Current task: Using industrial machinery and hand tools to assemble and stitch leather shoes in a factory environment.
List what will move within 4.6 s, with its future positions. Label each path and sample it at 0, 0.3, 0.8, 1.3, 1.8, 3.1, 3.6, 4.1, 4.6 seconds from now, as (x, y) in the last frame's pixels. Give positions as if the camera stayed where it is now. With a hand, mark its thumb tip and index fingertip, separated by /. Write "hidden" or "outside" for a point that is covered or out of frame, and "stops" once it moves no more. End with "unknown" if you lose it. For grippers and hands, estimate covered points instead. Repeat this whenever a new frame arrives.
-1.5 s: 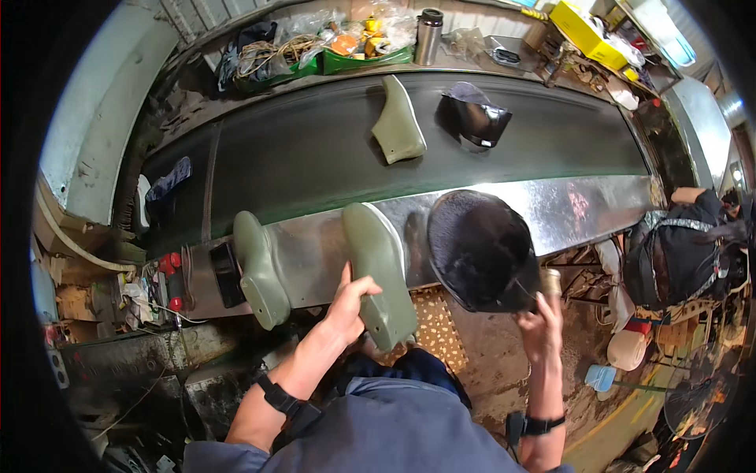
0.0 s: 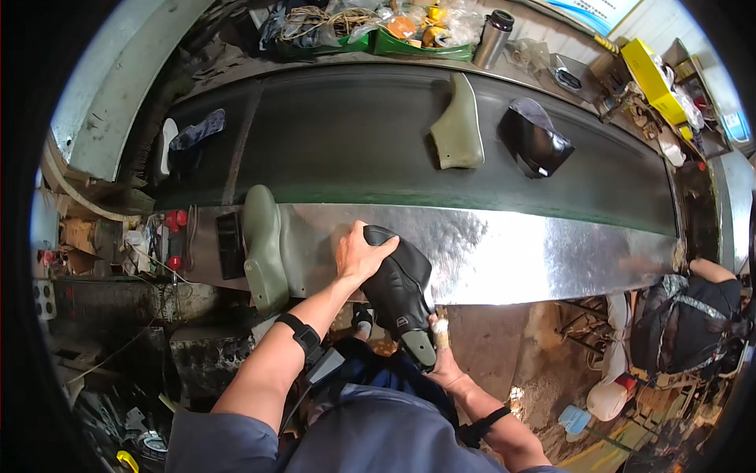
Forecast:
green plastic shoe last: (413, 339) (407, 350) (368, 408) (251, 451) (200, 455) (217, 454) (222, 455) (196, 466) hidden
black leather shoe upper: (397, 284) (382, 291) (270, 383) outside (174, 467) (173, 447) (176, 446) (159, 454) (159, 454)
left hand: (396, 240)/(368, 229) (365, 234)/(351, 239) (189, 334)/(212, 321) outside/(175, 467) outside/(181, 466) (188, 452)/(193, 454) (190, 455)/(190, 448) outside (268, 412)/(258, 405)
right hand: (412, 359)/(431, 315) (424, 366)/(443, 304) (316, 340)/(315, 304) (215, 420)/(211, 409) (174, 437)/(168, 422) (175, 429)/(170, 416) (173, 428)/(176, 420) (179, 418)/(179, 407) (525, 215)/(549, 204)

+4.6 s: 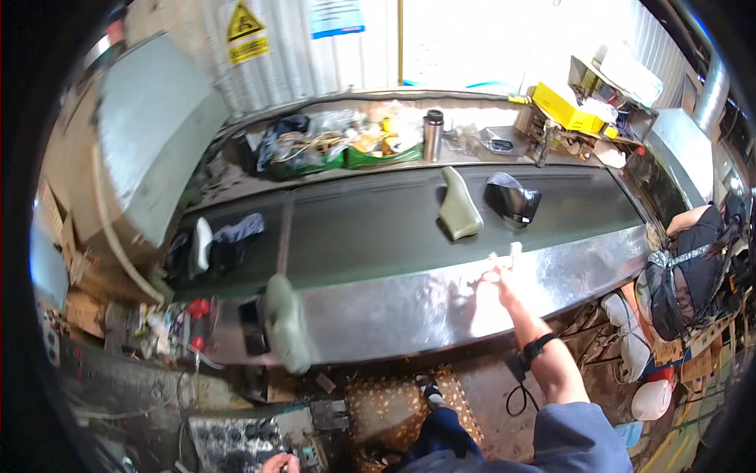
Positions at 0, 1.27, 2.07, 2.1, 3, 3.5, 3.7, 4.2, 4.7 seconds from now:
green plastic shoe last: (458, 206) (401, 275) (385, 324) (383, 327) (407, 366) (411, 380) (406, 405) outside outside
black leather shoe upper: (513, 200) (428, 240) (450, 305) (447, 306) (380, 320) (368, 324) (332, 352) outside hidden
left hand: (294, 461)/(284, 456) (399, 292)/(407, 291) (378, 300)/(373, 303) (369, 289)/(382, 299) (377, 300)/(349, 296) (350, 294)/(343, 300) (313, 313)/(306, 315) unknown
right hand: (492, 259)/(513, 247) (430, 311)/(438, 269) (501, 330)/(511, 312) (500, 329)/(514, 309) (413, 396)/(420, 348) (430, 344)/(440, 314) (377, 337)/(381, 330) (233, 453)/(223, 429) outside

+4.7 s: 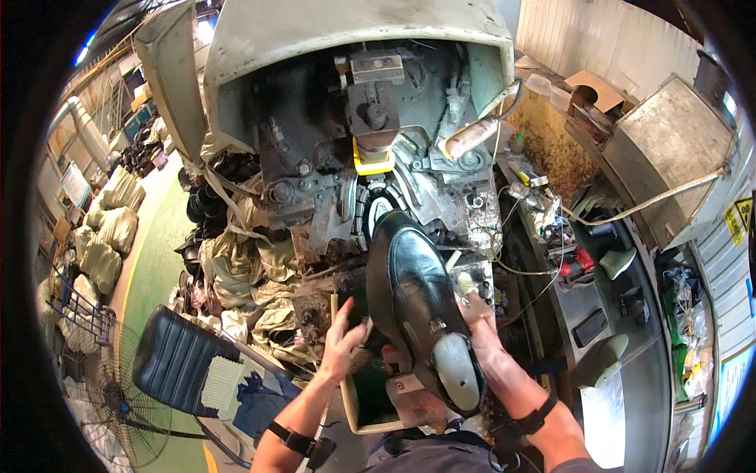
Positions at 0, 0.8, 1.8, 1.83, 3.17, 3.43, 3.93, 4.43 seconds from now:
green plastic shoe last: hidden hidden hidden hidden (371, 442) (483, 451) (599, 426) hidden
black leather shoe upper: hidden hidden hidden hidden (264, 393) (399, 390) (621, 432) (669, 457)
green plastic shoe last: (455, 369) (409, 305) (411, 313) (411, 313) (411, 313) (411, 313) (411, 313) hidden
black leather shoe upper: (413, 290) (386, 239) (391, 250) (391, 250) (391, 250) (391, 250) (391, 250) hidden
left hand: (362, 327)/(354, 302) (364, 265)/(381, 261) (326, 329)/(313, 314) (324, 327)/(313, 313) (238, 366)/(248, 348) (355, 343)/(355, 319) (567, 387)/(568, 369) (544, 385)/(544, 366)
right hand: (456, 299)/(459, 290) (424, 259)/(433, 253) (496, 291)/(507, 284) (501, 291)/(512, 284) (416, 434)/(408, 387) (492, 432)/(508, 376) (632, 450)/(631, 440) (629, 417)/(631, 413)

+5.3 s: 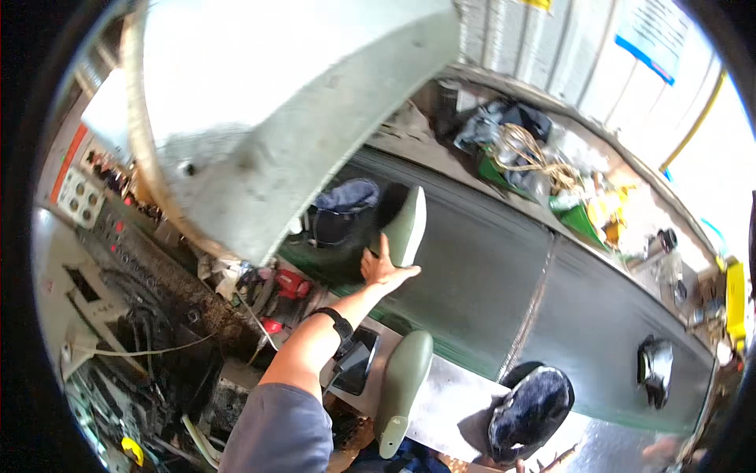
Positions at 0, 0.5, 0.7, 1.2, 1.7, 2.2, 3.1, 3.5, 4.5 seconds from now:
green plastic shoe last: hidden hidden hidden hidden hidden hidden (166, 471) outside hidden
green plastic shoe last: (404, 228) (482, 331) (494, 418) (503, 390) outside outside outside outside outside
black leather shoe upper: (529, 412) (550, 418) (561, 432) (502, 467) (495, 453) (486, 459) outside outside (153, 463)
left hand: (418, 276)/(383, 234) (450, 363)/(476, 338) (472, 463)/(491, 461) (512, 397)/(509, 404) (496, 378)/(483, 378) (488, 403)/(478, 398) (175, 461)/(153, 460) outside (175, 460)/(176, 453)
right hand: (521, 455)/(540, 444) (542, 459)/(548, 449) (561, 469)/(570, 454) outside outside/(510, 463) outside/(511, 468) outside/(225, 455) (190, 470)/(191, 451) (182, 442)/(184, 422)

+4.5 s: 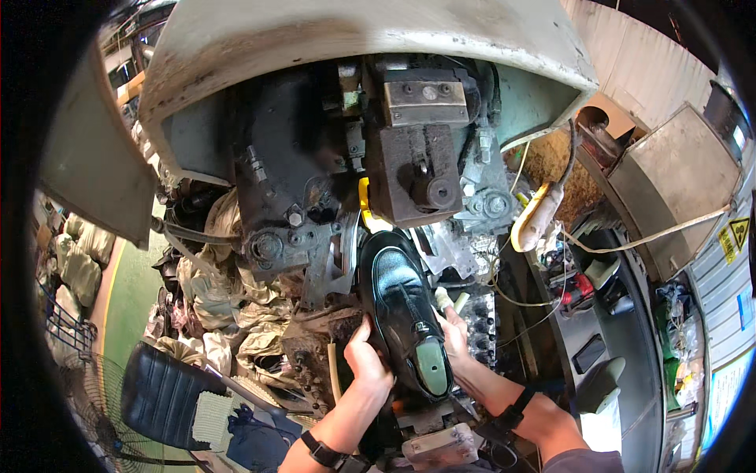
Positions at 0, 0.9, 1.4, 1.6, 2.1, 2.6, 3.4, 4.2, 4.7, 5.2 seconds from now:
green plastic shoe last: hidden hidden hidden (418, 467) (598, 425) hidden hidden hidden hidden hidden
black leather shoe upper: hidden hidden (318, 457) (387, 454) (608, 447) outside outside stops
green plastic shoe last: (602, 272) (602, 272) (602, 272) (602, 272) (602, 272) (602, 272) (602, 272) (638, 399) (625, 414) (593, 464)
black leather shoe upper: (617, 299) (617, 299) (617, 299) (617, 299) (617, 299) (617, 299) (638, 407) (619, 460) (612, 454) (604, 442)
left hand: (368, 315)/(384, 310) (407, 395)/(391, 376) (258, 448)/(242, 409) (264, 401)/(284, 382) (571, 408)/(570, 405) (574, 404)/(572, 394) (648, 357)/(646, 351) (612, 419)/(627, 415) (627, 422)/(619, 429) (616, 413)/(607, 411)
right hand: (430, 309)/(436, 292) (512, 331)/(516, 321) (478, 439)/(488, 387) outside/(484, 428) (619, 451)/(630, 433) outside (624, 460)/(616, 466) outside outside (579, 464)/(608, 472)

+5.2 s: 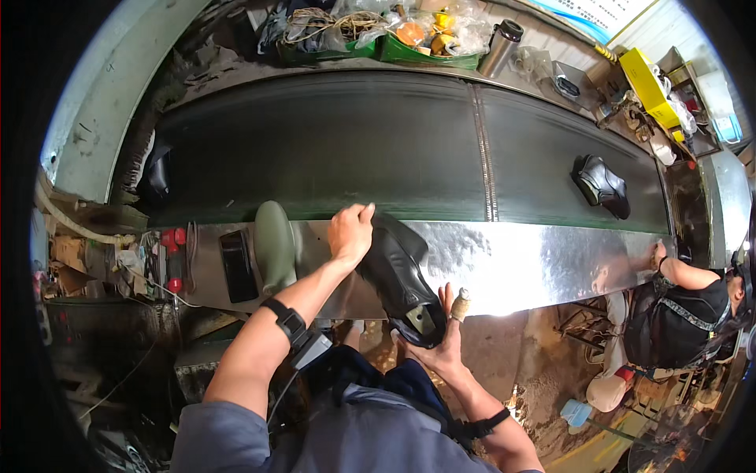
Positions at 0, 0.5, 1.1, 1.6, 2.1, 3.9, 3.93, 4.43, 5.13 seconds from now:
green plastic shoe last: (419, 319) (435, 340) (390, 402) outside outside (225, 470) (225, 470) (212, 461) (241, 435)
black leather shoe upper: (399, 274) (406, 289) (317, 346) (214, 466) outside outside stops
left hand: (374, 211)/(366, 219) (396, 246)/(373, 242) (229, 306)/(235, 304) outside outside outside outside outside (272, 458)/(269, 459)
right hand: (403, 340)/(462, 295) (428, 355)/(440, 311) (340, 329)/(341, 293) (209, 460)/(199, 443) outside/(194, 470) (184, 452)/(184, 440) (184, 451)/(183, 439) (189, 462)/(171, 438) (193, 460)/(181, 440)

